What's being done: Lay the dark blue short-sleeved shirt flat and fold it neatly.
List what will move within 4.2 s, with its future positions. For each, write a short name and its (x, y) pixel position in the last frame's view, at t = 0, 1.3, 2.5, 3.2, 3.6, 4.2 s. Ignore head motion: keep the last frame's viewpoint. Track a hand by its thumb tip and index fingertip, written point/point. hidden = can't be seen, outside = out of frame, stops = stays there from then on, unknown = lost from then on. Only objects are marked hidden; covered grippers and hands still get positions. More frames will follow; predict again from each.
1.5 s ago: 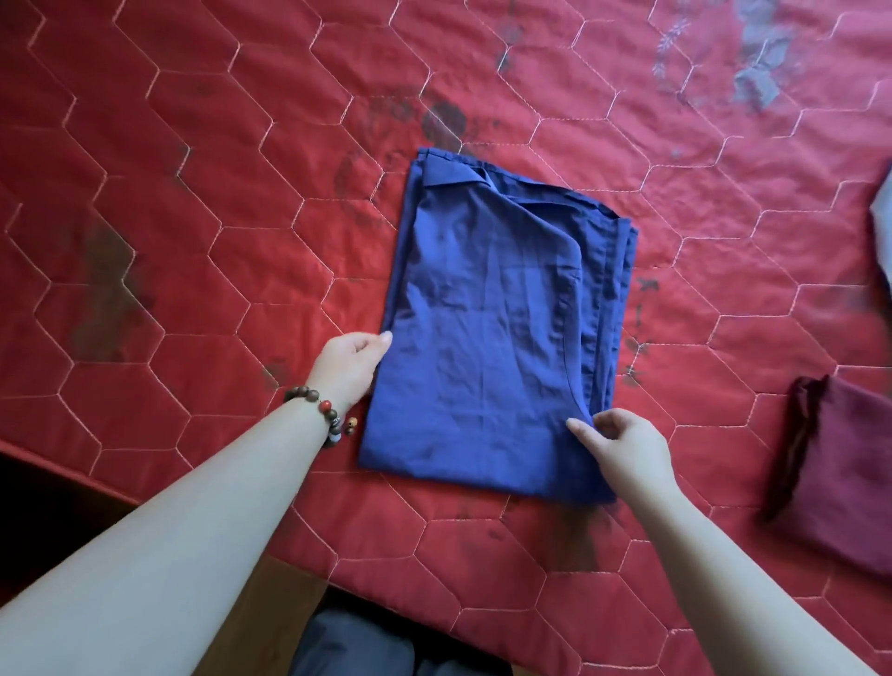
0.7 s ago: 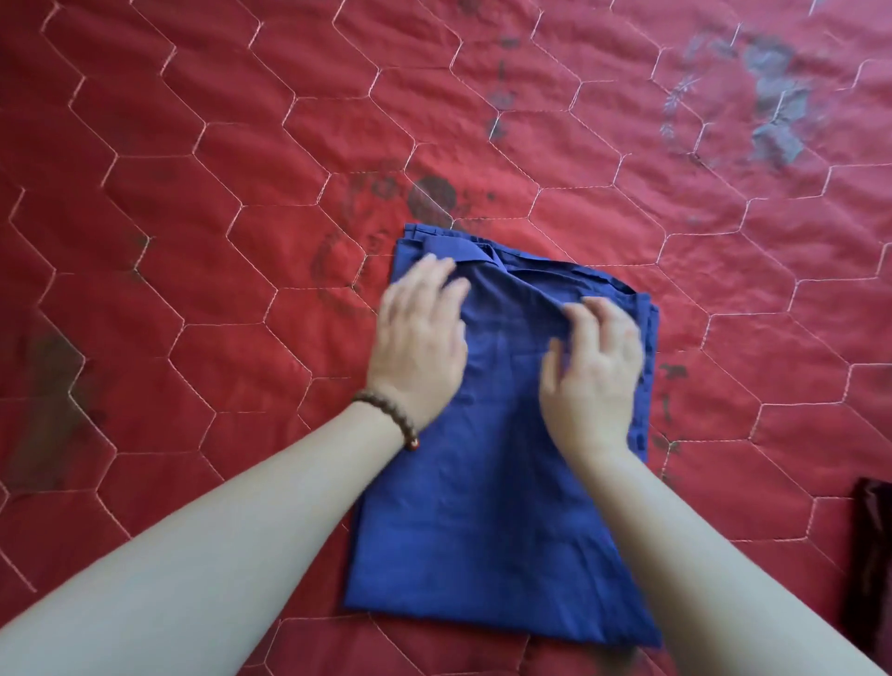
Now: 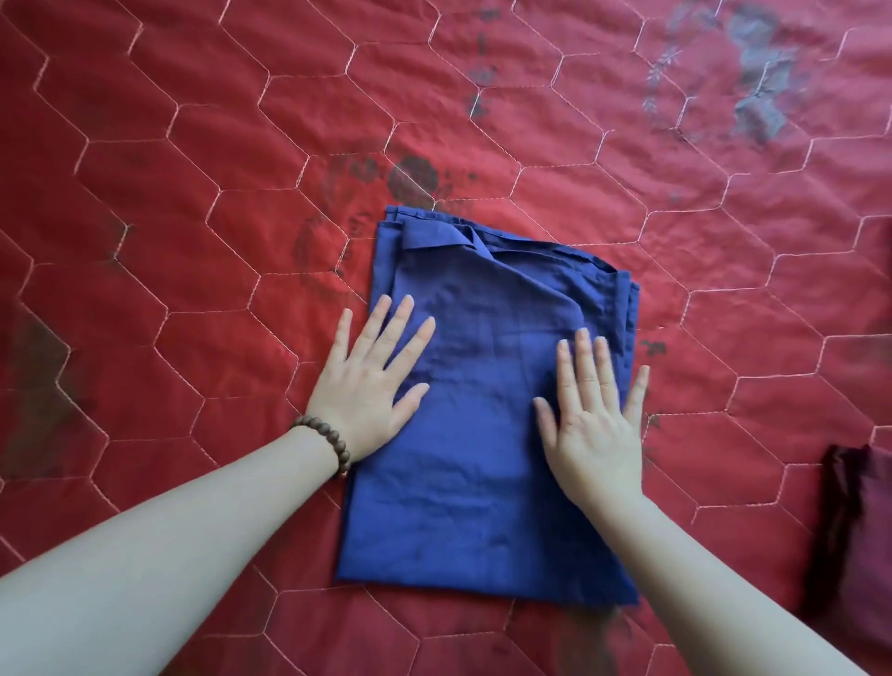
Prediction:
dark blue short-sleeved shirt: (491, 411) (501, 357) (511, 309) (512, 311) (511, 316) (566, 448)
left hand: (423, 383)/(425, 318) (388, 348)/(379, 365) (451, 278)/(445, 234) (460, 303)/(457, 238) (452, 287)/(430, 236) (491, 410)/(470, 328)
right hand: (540, 396)/(566, 342) (586, 384)/(579, 391) (545, 307)/(580, 269) (542, 329)/(566, 283) (548, 325)/(607, 297) (607, 453)/(666, 405)

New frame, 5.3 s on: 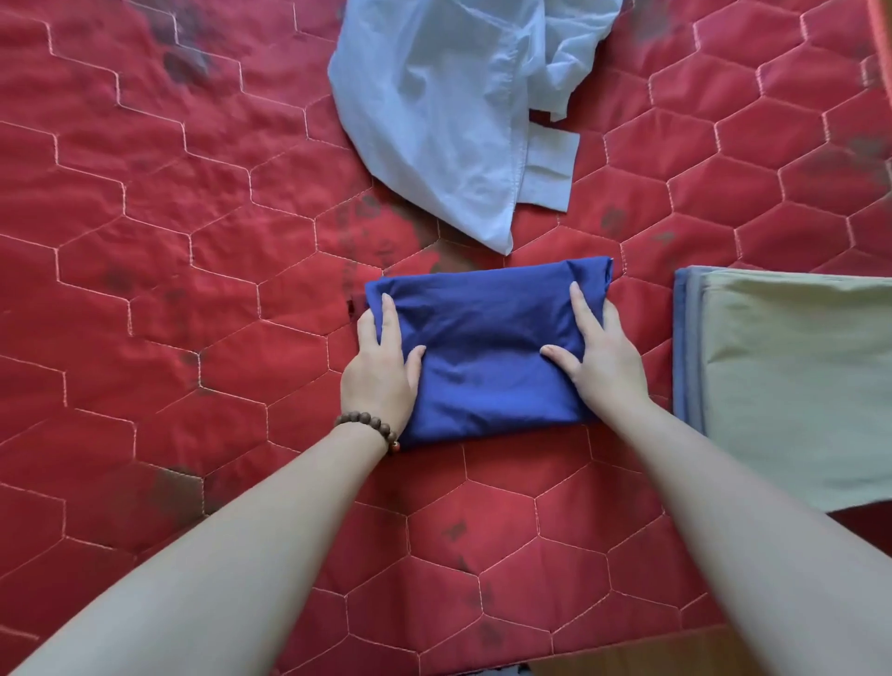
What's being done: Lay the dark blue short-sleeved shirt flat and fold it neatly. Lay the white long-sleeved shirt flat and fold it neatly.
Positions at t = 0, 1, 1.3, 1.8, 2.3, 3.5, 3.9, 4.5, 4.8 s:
white long-sleeved shirt: (460, 98) (460, 98) (460, 98) (460, 98) (475, 81) hidden hidden hidden hidden
left hand: (416, 346)/(383, 297) (464, 366)/(437, 304) stops
right hand: (541, 345)/(574, 282) (521, 331)/(533, 284) (479, 343)/(477, 298) (533, 323)/(539, 284) (505, 123)/(520, 75) unknown

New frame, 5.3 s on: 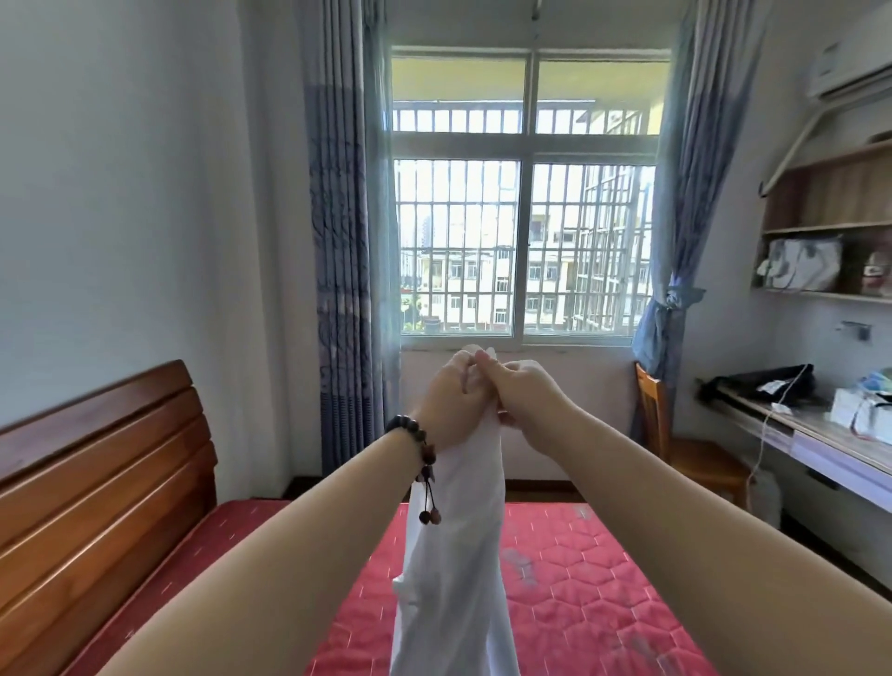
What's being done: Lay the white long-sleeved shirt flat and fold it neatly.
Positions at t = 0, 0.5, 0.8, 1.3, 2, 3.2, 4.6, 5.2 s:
white long-sleeved shirt: (457, 557) (455, 561) (466, 549) (471, 564) (419, 583) (432, 582) (463, 582) (479, 592)
left hand: (494, 368)/(490, 376) (487, 385)/(492, 387) (437, 355)/(444, 373) (378, 332)/(379, 348) (352, 368)/(337, 400) (445, 421)/(448, 421) (433, 432)/(408, 466) (450, 502)/(427, 498)
right hand: (475, 350)/(469, 385) (490, 361)/(467, 382) (520, 351)/(499, 364) (528, 367)/(548, 395) (487, 382)/(510, 411) (475, 385)/(480, 363) (538, 365)/(511, 375) (491, 375)/(510, 378)

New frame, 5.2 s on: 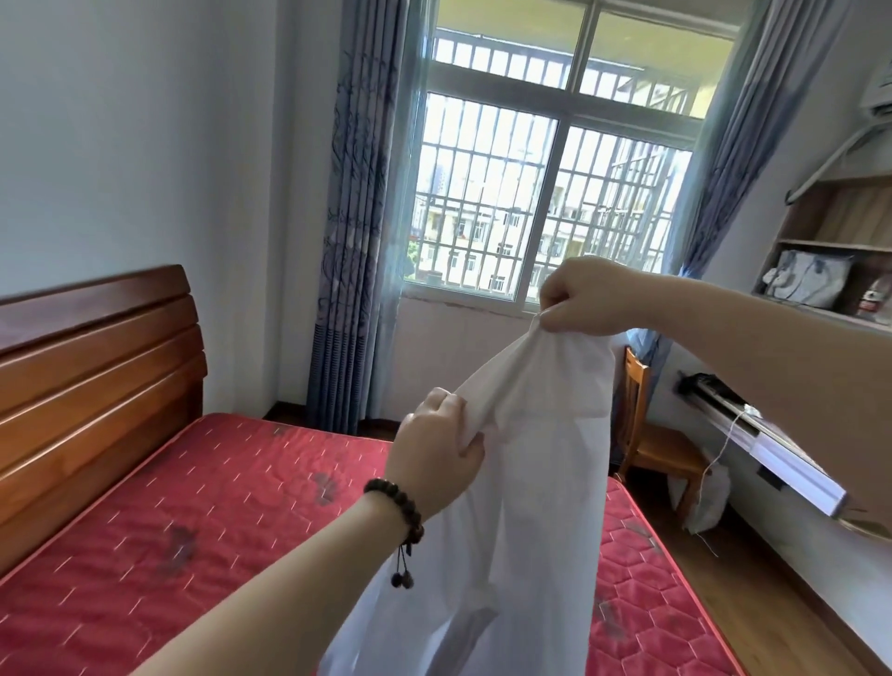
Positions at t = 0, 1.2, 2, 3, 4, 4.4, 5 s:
white long-sleeved shirt: (509, 509) (432, 517) (471, 524) outside outside hidden outside
left hand: (482, 430)/(460, 424) (408, 486)/(396, 504) (374, 555)/(329, 562) (180, 625)/outside unknown
right hand: (546, 317)/(569, 321) (476, 342)/(464, 343) (596, 304)/(594, 304) (767, 379)/(739, 372) (335, 545)/(341, 529) outside (284, 626)/(325, 618)

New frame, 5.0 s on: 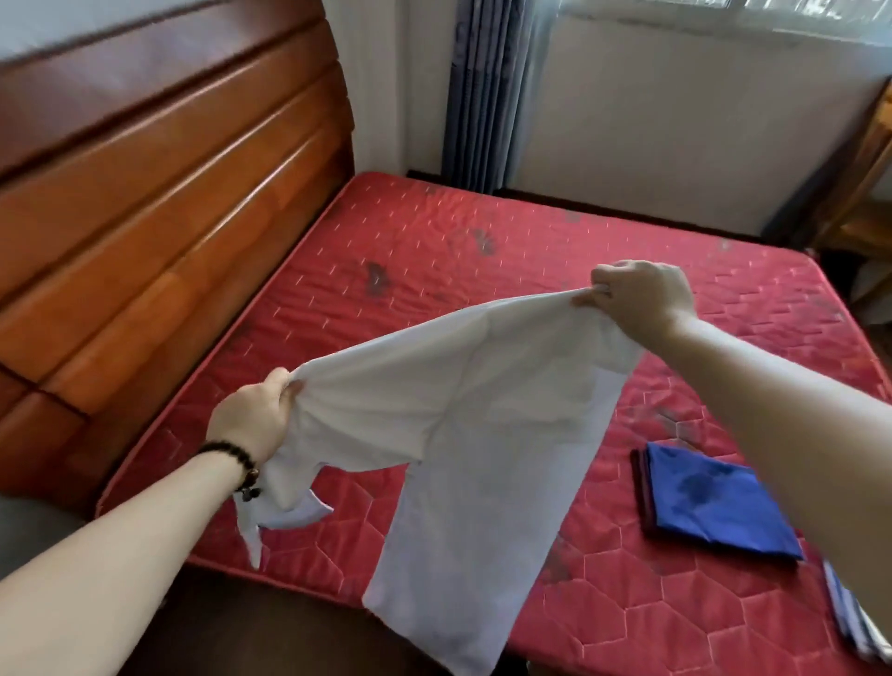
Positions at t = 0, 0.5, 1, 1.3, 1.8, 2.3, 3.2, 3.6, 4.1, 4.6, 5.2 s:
white long-sleeved shirt: (474, 446) (473, 412) (460, 403) (468, 408) (461, 383) (459, 411) (459, 411) (459, 411) (461, 407) (459, 415) (457, 415)
left hand: (292, 378)/(282, 397) (364, 346)/(353, 359) (423, 341)/(411, 337) (440, 340)/(428, 342) (431, 315)/(422, 310) (463, 351)/(455, 334) (444, 477)/(437, 455) (429, 512)/(420, 476) (423, 534)/(431, 512) (403, 517)/(415, 503) (397, 534)/(417, 507)
right hand: (573, 288)/(603, 290) (538, 305)/(556, 307) (511, 343)/(519, 325) (507, 341)/(527, 350) (510, 314)/(520, 312) (485, 356)/(490, 341) (453, 477)/(460, 459) (486, 498)/(502, 483) (430, 551)/(449, 521) (431, 546)/(435, 512) (512, 583)/(488, 542)

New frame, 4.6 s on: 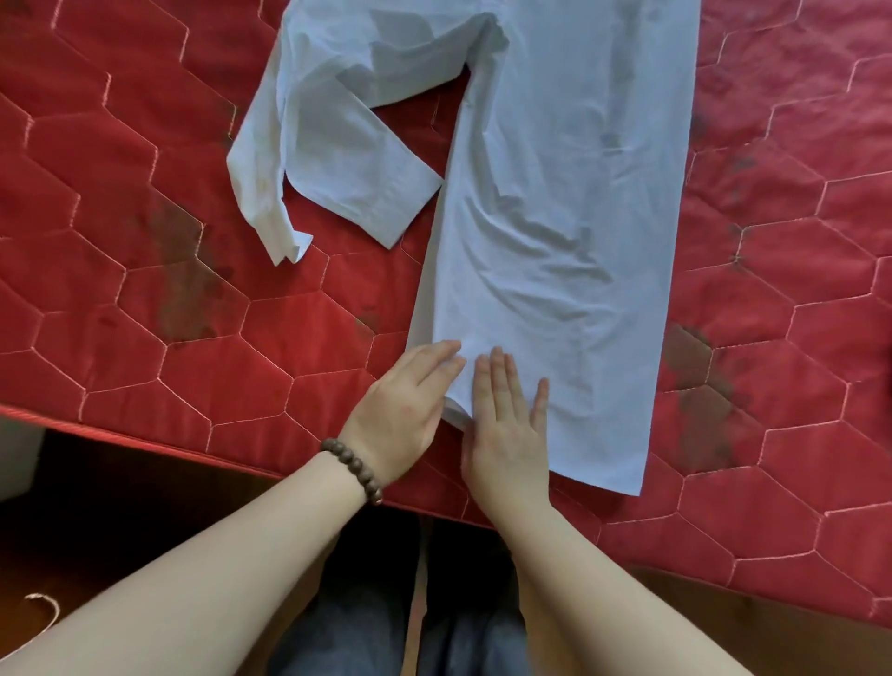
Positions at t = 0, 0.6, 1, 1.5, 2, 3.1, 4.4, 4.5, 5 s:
white long-sleeved shirt: (544, 160) (547, 160) (547, 160) (549, 155) (538, 154) (550, 135) (480, 16) (478, 3) (534, 73)
left hand: (429, 388)/(451, 358) (421, 399)/(456, 352) (450, 410)/(435, 400) (445, 333)/(456, 287) (427, 349)/(433, 324) (517, 223)/(506, 162) (292, 220)/(282, 194) (281, 203)/(264, 154) (269, 153)/(213, 92)
right hand: (483, 422)/(490, 363) (628, 483)/(589, 412) (592, 480)/(581, 438) (536, 358)/(545, 311) (500, 358)/(506, 308) (584, 165)/(616, 119) (262, 9)/(251, 7) outside outside

